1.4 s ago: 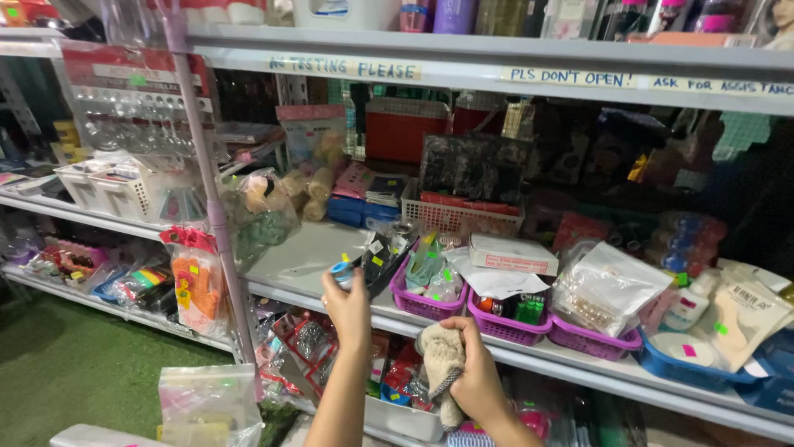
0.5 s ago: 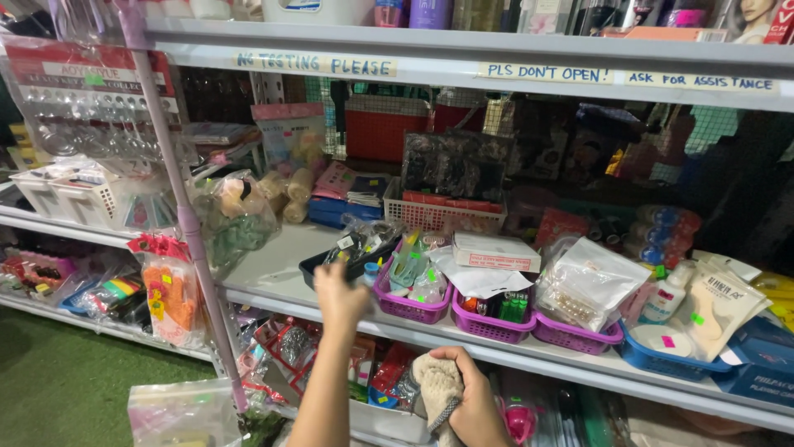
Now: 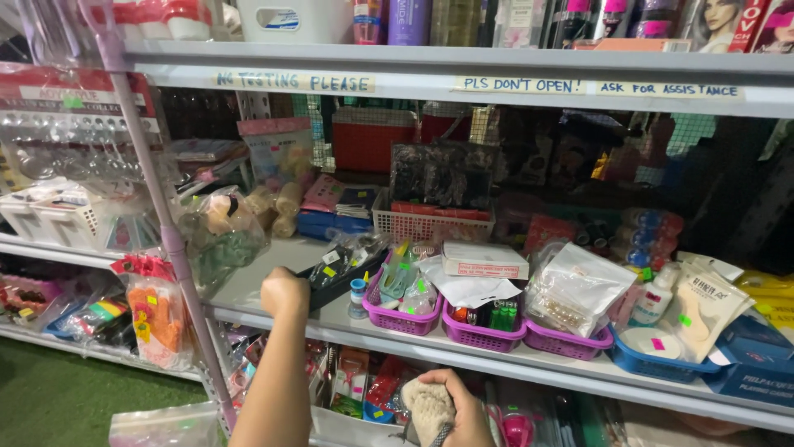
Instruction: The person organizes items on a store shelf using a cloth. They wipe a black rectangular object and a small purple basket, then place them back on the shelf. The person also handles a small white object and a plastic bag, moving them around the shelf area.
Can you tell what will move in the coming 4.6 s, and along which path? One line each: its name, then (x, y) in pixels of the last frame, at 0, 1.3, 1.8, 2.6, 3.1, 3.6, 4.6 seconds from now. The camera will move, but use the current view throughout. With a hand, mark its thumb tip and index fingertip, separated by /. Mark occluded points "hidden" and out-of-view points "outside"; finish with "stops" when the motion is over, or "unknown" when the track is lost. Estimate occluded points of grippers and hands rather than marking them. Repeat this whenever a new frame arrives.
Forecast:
beige knit glove cloth: (428, 410) (400, 437) outside (390, 413) (376, 394) (446, 297) (404, 426)
black rectangular tray: (337, 281) (311, 265) (331, 219) (426, 370) (413, 363) outside (372, 363)
left hand: (301, 281)/(291, 276) (309, 271)/(294, 272) (295, 250)/(306, 221) (362, 360)/(352, 336) (344, 365)/(346, 343) (365, 379)/(356, 353) (346, 340)/(383, 322)
right hand: (413, 415)/(422, 382) (391, 444)/(387, 413) outside/(391, 410) (400, 395)/(388, 380) (375, 437)/(355, 389) (457, 315)/(442, 310) outside/(412, 428)

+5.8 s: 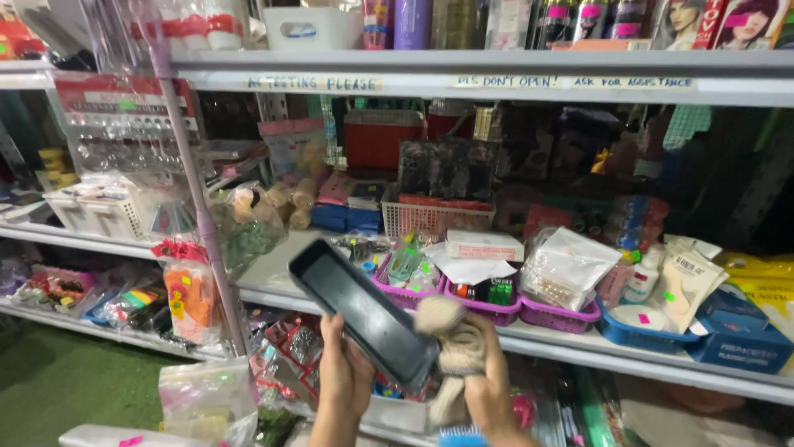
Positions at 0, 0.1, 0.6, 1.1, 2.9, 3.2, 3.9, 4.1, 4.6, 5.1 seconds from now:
beige knit glove cloth: (454, 351) (446, 370) (464, 318) (445, 366) hidden (392, 353) (368, 219) (407, 186) (478, 192) (396, 276)
black rectangular tray: (362, 314) (363, 340) (431, 362) (397, 343) (265, 262) (271, 268) stops
clear packet of black hair clips: (320, 275) (320, 275) (320, 275) (320, 275) (320, 275) (333, 265) (360, 289) (394, 263) (426, 254) (380, 214)
left hand: (337, 320)/(343, 306) (362, 343)/(352, 325) (432, 398)/(432, 364) (402, 335)/(369, 309) (302, 222)/(291, 228) (320, 282)/(316, 263) (324, 198)/(363, 216) (347, 211)/(399, 200) (416, 245)/(422, 223) (361, 243)/(386, 227)
right hand: (438, 379)/(417, 347) (434, 374)/(415, 339) (469, 300)/(458, 284) (456, 352)/(433, 343) unknown

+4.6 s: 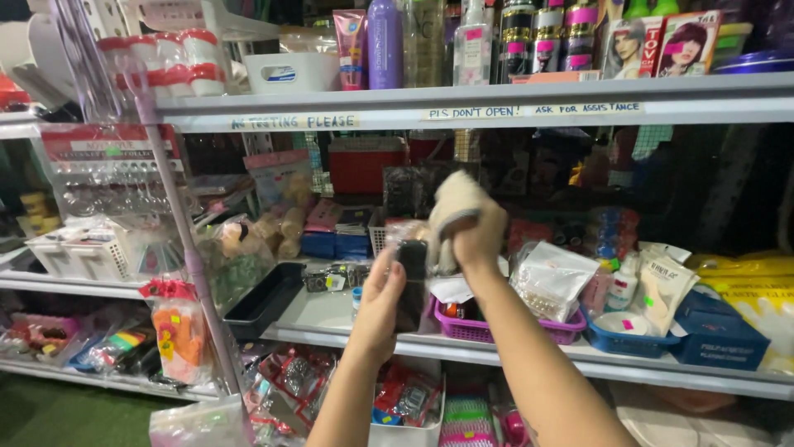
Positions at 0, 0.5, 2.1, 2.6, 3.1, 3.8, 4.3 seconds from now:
beige knit glove cloth: (454, 214) (380, 299) hidden (404, 376) (417, 320) (373, 297) (404, 322)
clear packet of black hair clips: (408, 276) (362, 241) (279, 252) (284, 263) stops
clear hair clip packet with yellow sticker: (328, 281) (328, 281) (328, 281) (328, 279) (333, 252) (404, 261) (386, 346)
left hand: (399, 267)/(404, 246) (347, 269)/(370, 252) (269, 262)/(261, 250) (322, 286)/(308, 265) (335, 263)/(322, 251) (323, 324)/(367, 292) (397, 355)/(390, 325)
right hand: (429, 208)/(427, 210) (348, 337)/(355, 268) unknown

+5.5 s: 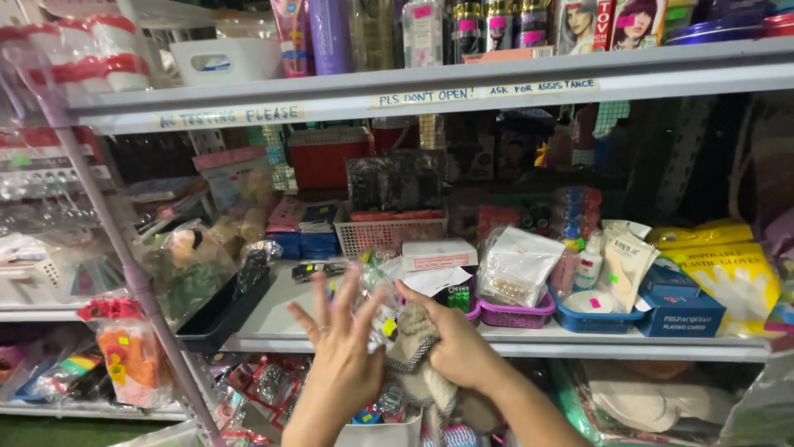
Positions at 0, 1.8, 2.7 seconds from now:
beige knit glove cloth: (419, 350) (395, 404) (401, 327)
clear packet of black hair clips: (256, 267) (249, 212) (372, 253)
clear hair clip packet with yellow sticker: (380, 310) (272, 228) (375, 258)
left hand: (378, 334)/(361, 282) (253, 222)/(264, 215) (407, 271)/(370, 250)
right hand: (418, 346)/(395, 275) (388, 409)/(379, 385) (406, 320)/(410, 282)

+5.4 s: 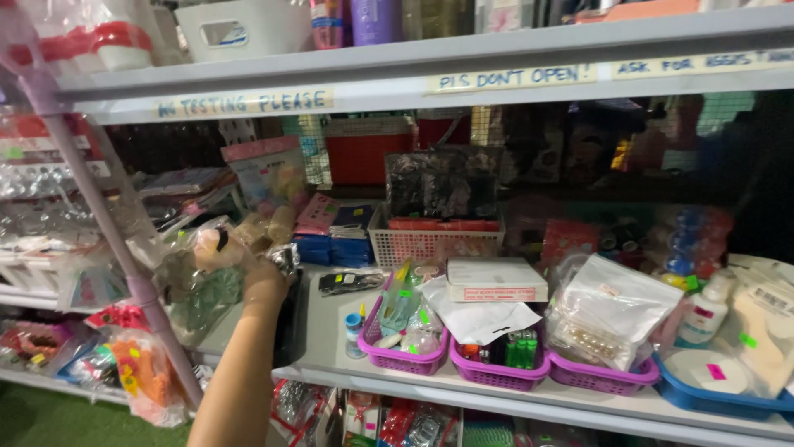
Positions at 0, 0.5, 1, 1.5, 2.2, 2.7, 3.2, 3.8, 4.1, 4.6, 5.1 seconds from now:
beige knit glove cloth: hidden hidden (505, 441) (409, 300) (327, 383) (379, 307) (393, 350) (397, 363) (398, 358) (404, 358) (409, 358)
clear packet of black hair clips: (283, 263) (279, 289) (279, 289) (279, 289) (279, 289) (279, 289) hidden hidden hidden hidden hidden
clear hair clip packet with yellow sticker: (280, 261) (277, 282) (277, 282) (277, 282) (277, 282) (277, 282) (277, 282) hidden hidden hidden hidden
clear packet of black hair clips: (351, 282) (360, 282) (342, 249) (351, 419) hidden outside (177, 260) (257, 284) (252, 289) (220, 314) (220, 314)
left hand: (296, 274)/(262, 252) (346, 306)/(337, 270) (366, 269)/(327, 255) (452, 351)/(421, 292) (224, 376)/(338, 300) (312, 308)/(332, 281) (264, 230)/(219, 227) (266, 296)/(246, 267) (262, 298)/(239, 263) (251, 291)/(226, 253) (348, 331)/(351, 309)

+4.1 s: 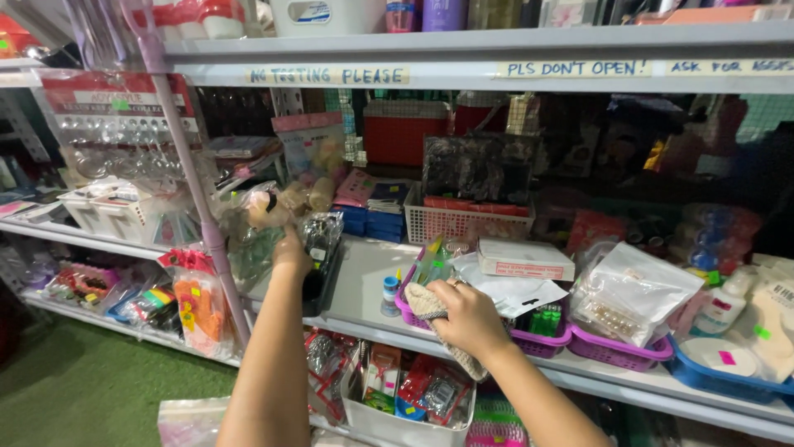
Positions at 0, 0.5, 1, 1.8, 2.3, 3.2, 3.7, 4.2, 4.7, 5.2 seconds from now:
beige knit glove cloth: (437, 315) (441, 318) (446, 316) (447, 319) (446, 321) (445, 318) (446, 318) (420, 321) (454, 391) (498, 343)
black rectangular tray: (319, 281) (319, 281) (319, 281) (319, 281) (312, 268) (301, 264) (301, 262) (298, 267) stops
small blue-capped bottle: (391, 296) (391, 296) (390, 290) (328, 277) (280, 268) stops
left hand: (307, 259)/(288, 225) (302, 249)/(284, 212) (389, 291)/(391, 273) (319, 289)/(306, 258) (301, 295)/(264, 260) (286, 289)/(255, 257) (287, 287)/(260, 264) (317, 274)/(286, 232) (420, 292)/(404, 270) (430, 285)/(418, 275)
right hand: (439, 313)/(429, 292) (447, 305)/(435, 289) (457, 294)/(445, 283) (452, 297)/(445, 280) (452, 300)/(445, 280) (450, 299)/(442, 281) (451, 301)/(442, 282) (434, 333)/(428, 304) (452, 371)/(458, 352) (522, 328)/(524, 303)

